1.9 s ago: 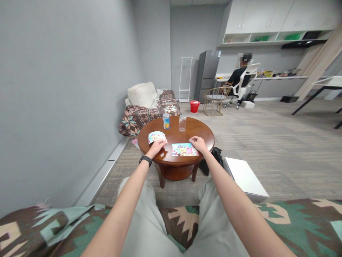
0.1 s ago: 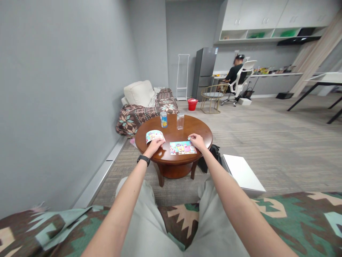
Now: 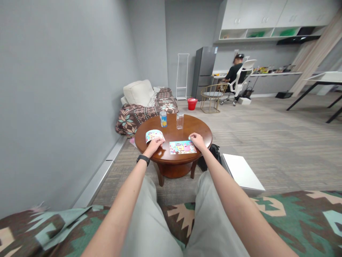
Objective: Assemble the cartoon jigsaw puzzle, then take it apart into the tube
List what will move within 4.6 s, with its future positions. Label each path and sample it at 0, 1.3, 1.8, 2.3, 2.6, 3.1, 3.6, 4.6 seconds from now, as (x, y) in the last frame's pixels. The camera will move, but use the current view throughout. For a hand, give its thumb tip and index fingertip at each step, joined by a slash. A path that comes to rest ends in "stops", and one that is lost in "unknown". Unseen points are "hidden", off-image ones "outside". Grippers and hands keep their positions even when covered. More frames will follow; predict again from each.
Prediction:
small jigsaw piece: (190, 137) (189, 139) (189, 138) (188, 138) (189, 137) (190, 138) (190, 135) (177, 145)
left hand: (164, 141)/(164, 143) (173, 152)/(171, 144) stops
right hand: (191, 139)/(188, 138) (191, 139)/(189, 139) (191, 139)/(189, 139) (189, 139)/(188, 138) (191, 138)/(188, 137) (193, 138)/(188, 138) (191, 136)/(189, 134) (177, 147)/(176, 147)

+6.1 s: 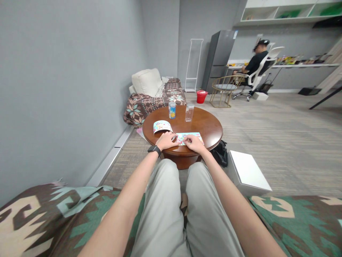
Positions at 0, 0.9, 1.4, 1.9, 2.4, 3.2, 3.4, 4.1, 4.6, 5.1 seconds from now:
cartoon picture sheet: (162, 126) (162, 126) (162, 126) (162, 126) (162, 126) (162, 126) (162, 126) (163, 124) (167, 122) (197, 128)
left hand: (180, 142)/(178, 136) (180, 142)/(178, 136) (180, 143)/(178, 136) (180, 142)/(178, 136) (180, 142)/(178, 136) (180, 143)/(178, 136) (180, 143)/(178, 136) (174, 136)/(171, 131) (175, 136)/(170, 125) (188, 142)/(194, 136)
right hand: (185, 142)/(183, 143) (184, 142)/(184, 143) (185, 144)/(182, 142) (185, 143)/(183, 144) (189, 139)/(186, 144) (187, 140)/(187, 145) (188, 136)/(186, 141) (198, 131)/(195, 134) (197, 131)/(194, 134) (196, 130)/(196, 128)

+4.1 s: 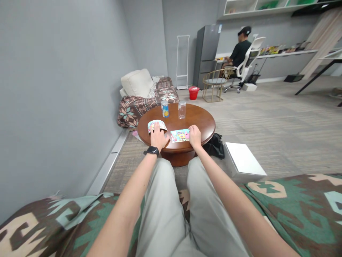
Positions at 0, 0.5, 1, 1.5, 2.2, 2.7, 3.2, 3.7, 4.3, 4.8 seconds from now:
cartoon picture sheet: (157, 125) (161, 122) (191, 124) (187, 124) (176, 125) (178, 125) (179, 123) (172, 123) (172, 122) (169, 122)
left hand: (168, 135)/(166, 131) (170, 135)/(164, 125) (183, 140)/(188, 133) (172, 127)/(170, 123) (171, 127)/(168, 127) (170, 129)/(169, 128) (171, 128)/(168, 128) (167, 125)/(165, 127) (172, 127)/(167, 127) (170, 126)/(166, 125)
right hand: (192, 128)/(189, 131) (191, 128)/(188, 131) (190, 127)/(189, 125) (190, 128)/(189, 126) (185, 126)/(183, 127) (187, 127)/(186, 127) (188, 125)/(189, 123) (190, 125)/(192, 122) (189, 128)/(189, 125) (190, 122)/(189, 128)

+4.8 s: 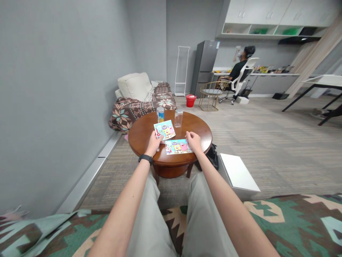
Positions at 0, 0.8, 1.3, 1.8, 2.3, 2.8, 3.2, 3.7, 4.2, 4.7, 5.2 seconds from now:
cartoon picture sheet: (165, 130) (163, 130) (165, 132) (178, 134) (192, 130) (189, 132) (181, 132) (179, 134) (175, 135) (173, 133) (174, 137)
cartoon jigsaw puzzle: (179, 147) (177, 146) (178, 146) (176, 148) (180, 144) (172, 139) (165, 136) (162, 135) stops
left hand: (165, 135)/(160, 133) (165, 138)/(162, 132) (167, 140)/(164, 132) (172, 144)/(169, 138) (176, 149)/(180, 146) (169, 143)/(174, 143) (169, 142)/(171, 140) (170, 142)/(168, 137) (169, 140)/(169, 139) (170, 142)/(169, 144) (170, 141)/(169, 143)
right hand: (187, 132)/(186, 139) (184, 135)/(184, 145) (186, 132)/(184, 137) (180, 136)/(183, 132) (192, 129)/(192, 130) (188, 131)/(194, 126) (186, 133)/(186, 134) (184, 140)/(182, 139) (182, 139)/(179, 135) (181, 138)/(180, 139) (181, 140)/(179, 142)

